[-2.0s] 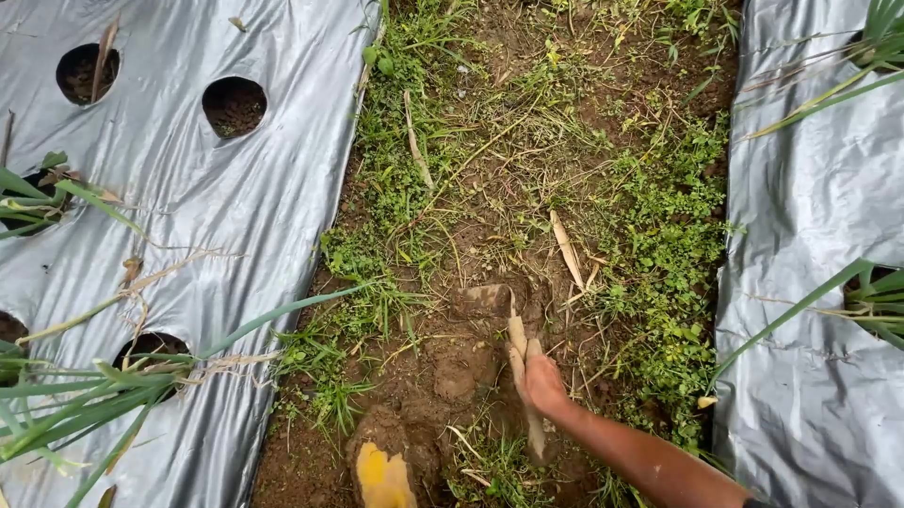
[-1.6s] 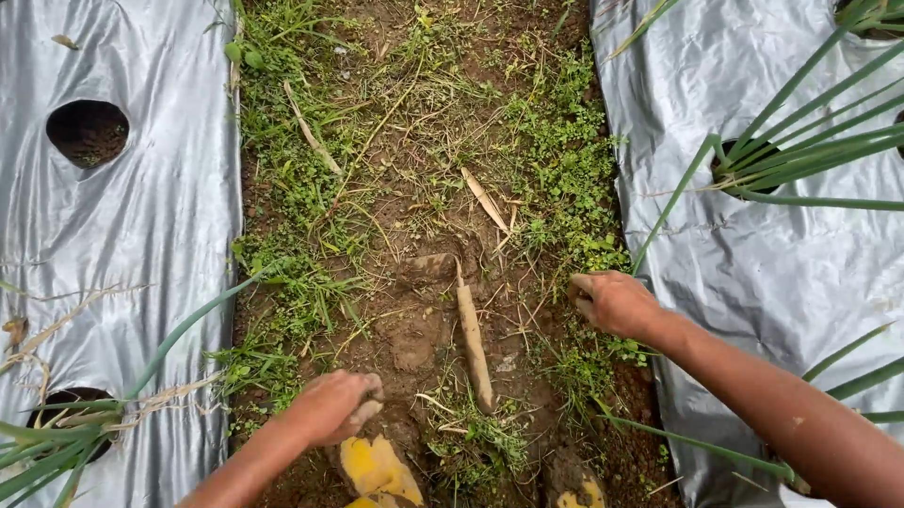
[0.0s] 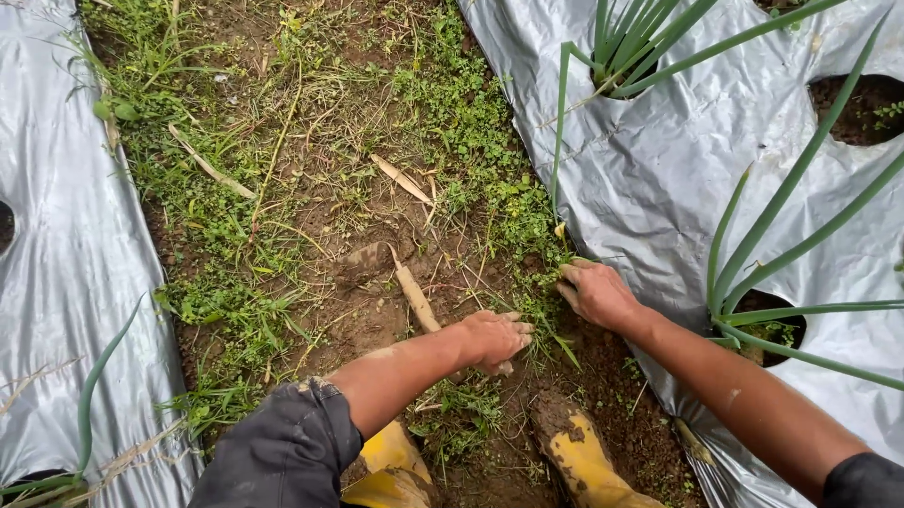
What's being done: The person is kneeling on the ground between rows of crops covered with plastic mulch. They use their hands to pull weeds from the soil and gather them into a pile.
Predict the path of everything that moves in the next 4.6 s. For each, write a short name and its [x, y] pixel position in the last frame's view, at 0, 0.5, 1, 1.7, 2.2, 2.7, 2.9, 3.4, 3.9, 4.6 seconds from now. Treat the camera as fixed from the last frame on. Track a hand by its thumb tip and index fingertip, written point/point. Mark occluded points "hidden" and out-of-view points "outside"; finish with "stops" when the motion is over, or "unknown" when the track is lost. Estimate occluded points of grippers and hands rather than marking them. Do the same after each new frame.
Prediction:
clump of small green weeds: [540, 308] [540, 308] [536, 306] [536, 317] [539, 318] [540, 329] [538, 332] [538, 327] [543, 331] [538, 309]
left hand: [510, 368]/[524, 338] [503, 366]/[513, 330] [501, 361]/[510, 327] [497, 365]/[499, 331] [496, 361]/[500, 329] [494, 359]/[496, 327] [492, 354]/[491, 327] [493, 356]/[493, 325] [488, 361]/[485, 331] [523, 391]/[508, 369]
right hand: [559, 290]/[566, 288] [550, 298]/[555, 291] [549, 297]/[541, 286] [563, 300]/[552, 285] [553, 300]/[541, 291] [541, 318]/[518, 314] [541, 316]/[516, 315] [547, 318]/[522, 303] [552, 312]/[537, 300] [548, 292]/[548, 283]

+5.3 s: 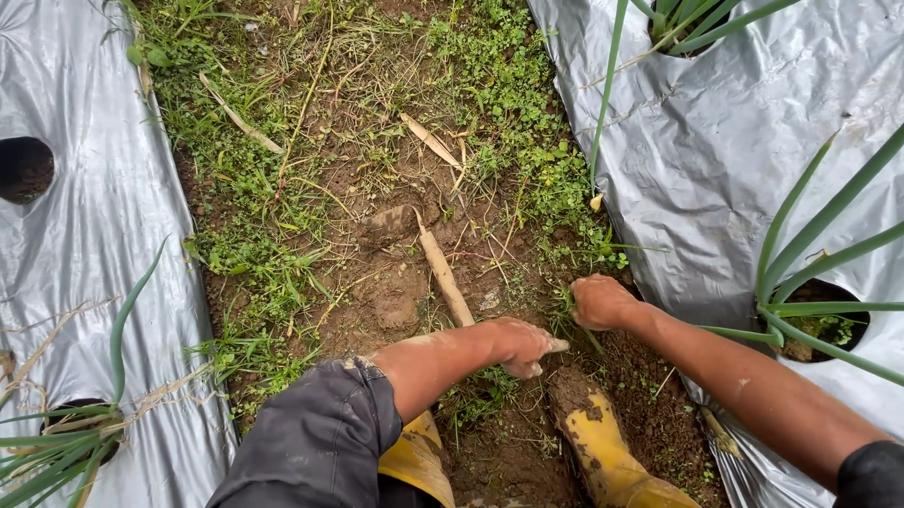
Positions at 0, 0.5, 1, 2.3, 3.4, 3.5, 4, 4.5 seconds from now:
clump of small green weeds: [562, 306] [557, 312] [551, 315] [549, 301] [520, 297] [522, 297] [504, 303] [501, 306]
left hand: [543, 375]/[552, 345] [540, 374]/[549, 347] [535, 373]/[542, 346] [517, 347]/[507, 327] [478, 336]/[471, 324] [477, 338]/[471, 323] [476, 336]/[474, 314] [476, 339]/[476, 311]
right hand: [574, 318]/[581, 302] [573, 316]/[579, 311] [563, 327]/[551, 312] [567, 292]/[556, 290] [535, 299]/[532, 287] [537, 290]/[534, 281] [513, 301]/[506, 295] [511, 303]/[502, 293]

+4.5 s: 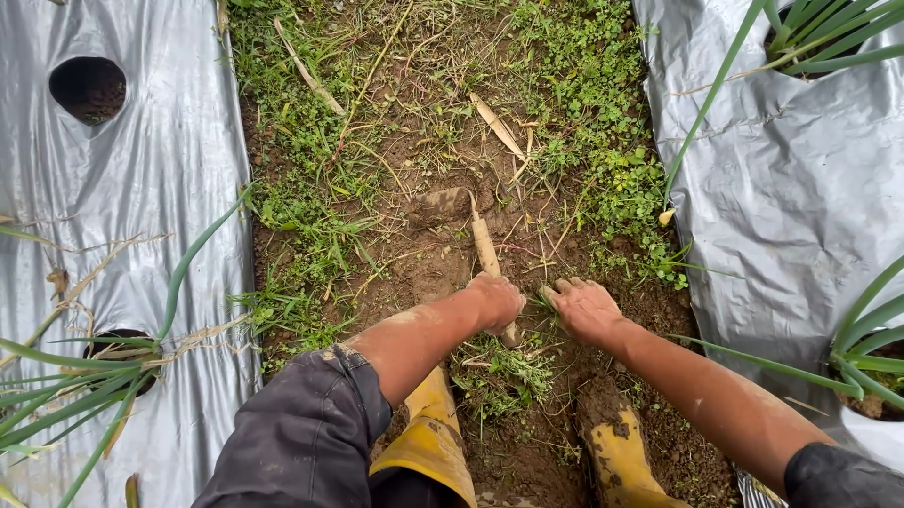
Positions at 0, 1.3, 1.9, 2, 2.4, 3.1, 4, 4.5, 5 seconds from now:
clump of small green weeds: [542, 303] [571, 337] stops
tuft of long thin grass: [674, 264] [674, 264] [670, 257] [665, 261] [649, 264] [631, 258] [625, 243] [620, 236] [611, 239]
left hand: [506, 332]/[509, 303] [546, 299]/[537, 285] [631, 307]/[654, 279] [633, 304]/[658, 275] [625, 303]/[635, 273] [618, 319]/[620, 286] [579, 308]/[575, 283] [574, 311]/[578, 279] [572, 311]/[566, 284]
right hand: [554, 302]/[544, 291] [613, 323]/[614, 306] [676, 286]/[672, 279] [675, 283]/[674, 280] [662, 275]/[664, 267] [643, 282]/[647, 269] [643, 280]/[647, 260] [636, 260]/[636, 246] [627, 274]/[629, 249]

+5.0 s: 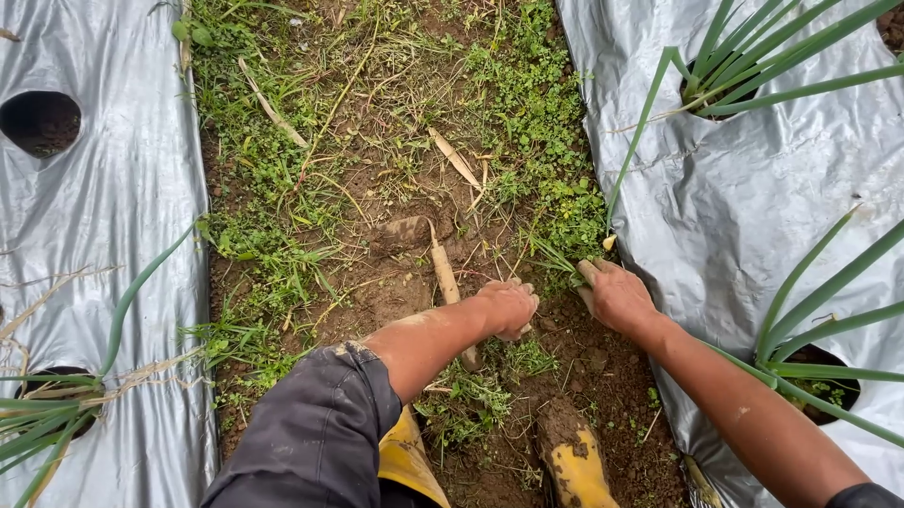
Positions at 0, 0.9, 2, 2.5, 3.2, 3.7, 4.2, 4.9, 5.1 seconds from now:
tuft of long thin grass: [559, 262] [525, 271] [497, 326] [485, 363] [485, 363] hidden hidden hidden hidden
left hand: [528, 333]/[523, 306] [523, 334]/[522, 305] [470, 325]/[465, 313] [453, 326]/[444, 304] [475, 336]/[469, 310] [533, 305]/[548, 274] [543, 285]/[557, 258] [541, 289]/[551, 259] [538, 289]/[548, 261]
right hand: [577, 295]/[578, 271] [555, 296]/[552, 281] [510, 349]/[517, 326] [522, 303]/[525, 271] [638, 272]/[625, 252] [619, 280]/[619, 270] [610, 240]/[614, 232] [596, 264]/[605, 257] [606, 252]/[606, 225]

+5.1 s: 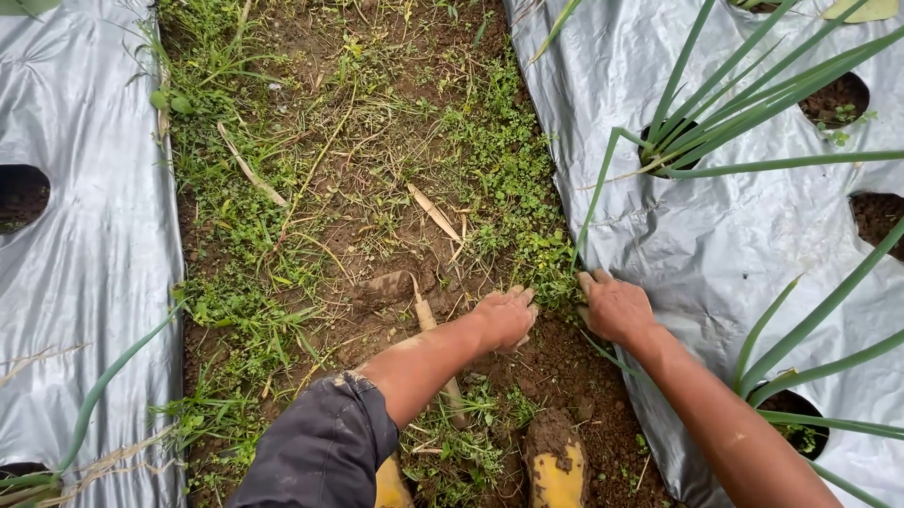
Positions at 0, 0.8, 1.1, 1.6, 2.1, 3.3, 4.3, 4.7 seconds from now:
leafy green weed clump: [557, 284] [544, 281] [548, 286] [536, 278] [542, 290] [535, 289] [526, 288] [520, 290]
left hand: [519, 342]/[527, 313] [519, 346]/[528, 314] [517, 346]/[524, 315] [517, 352]/[524, 321] [514, 351]/[521, 321] [508, 354]/[508, 327] [495, 346]/[501, 325] [493, 329]/[488, 324]
right hand: [582, 304]/[579, 277] [597, 282]/[584, 267] [569, 305]/[569, 286] [541, 302]/[550, 291] [558, 323]/[569, 306] [555, 301]/[551, 291] [540, 311]/[548, 297] [531, 320]/[535, 304]

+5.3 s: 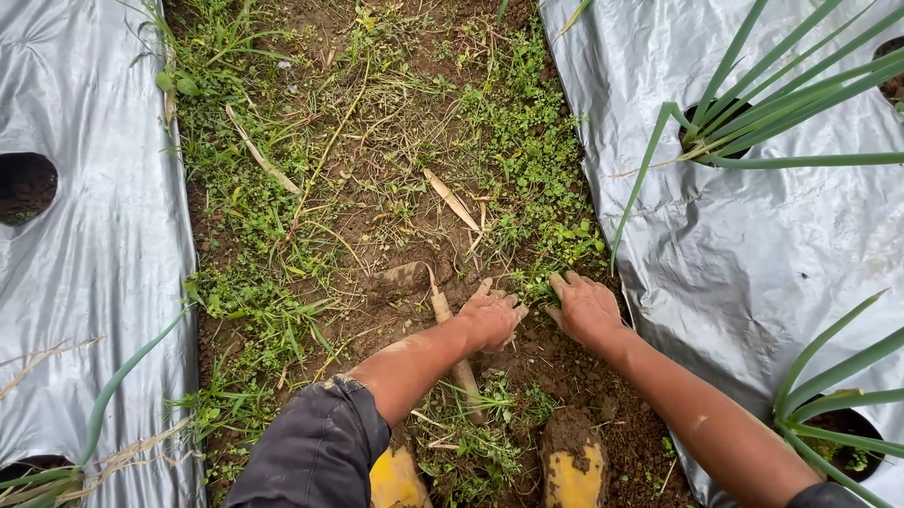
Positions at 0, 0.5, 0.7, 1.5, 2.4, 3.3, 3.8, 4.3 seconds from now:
leafy green weed clump: [537, 282] [543, 275] [530, 285] [541, 298] [546, 267] [534, 271] [542, 269] [524, 238]
left hand: [514, 339]/[522, 312] [514, 330]/[520, 312] [513, 330]/[517, 315] [509, 331]/[508, 318] [516, 338]/[522, 311] [509, 339]/[514, 312] [511, 336]/[513, 313] [517, 319]/[532, 297]
right hand: [540, 301]/[549, 278] [560, 293]/[559, 272] [546, 306]/[534, 284] [551, 323]/[560, 304] [571, 275]/[575, 246] [545, 286]/[551, 262] [555, 284]/[549, 263] [547, 254]/[549, 220]

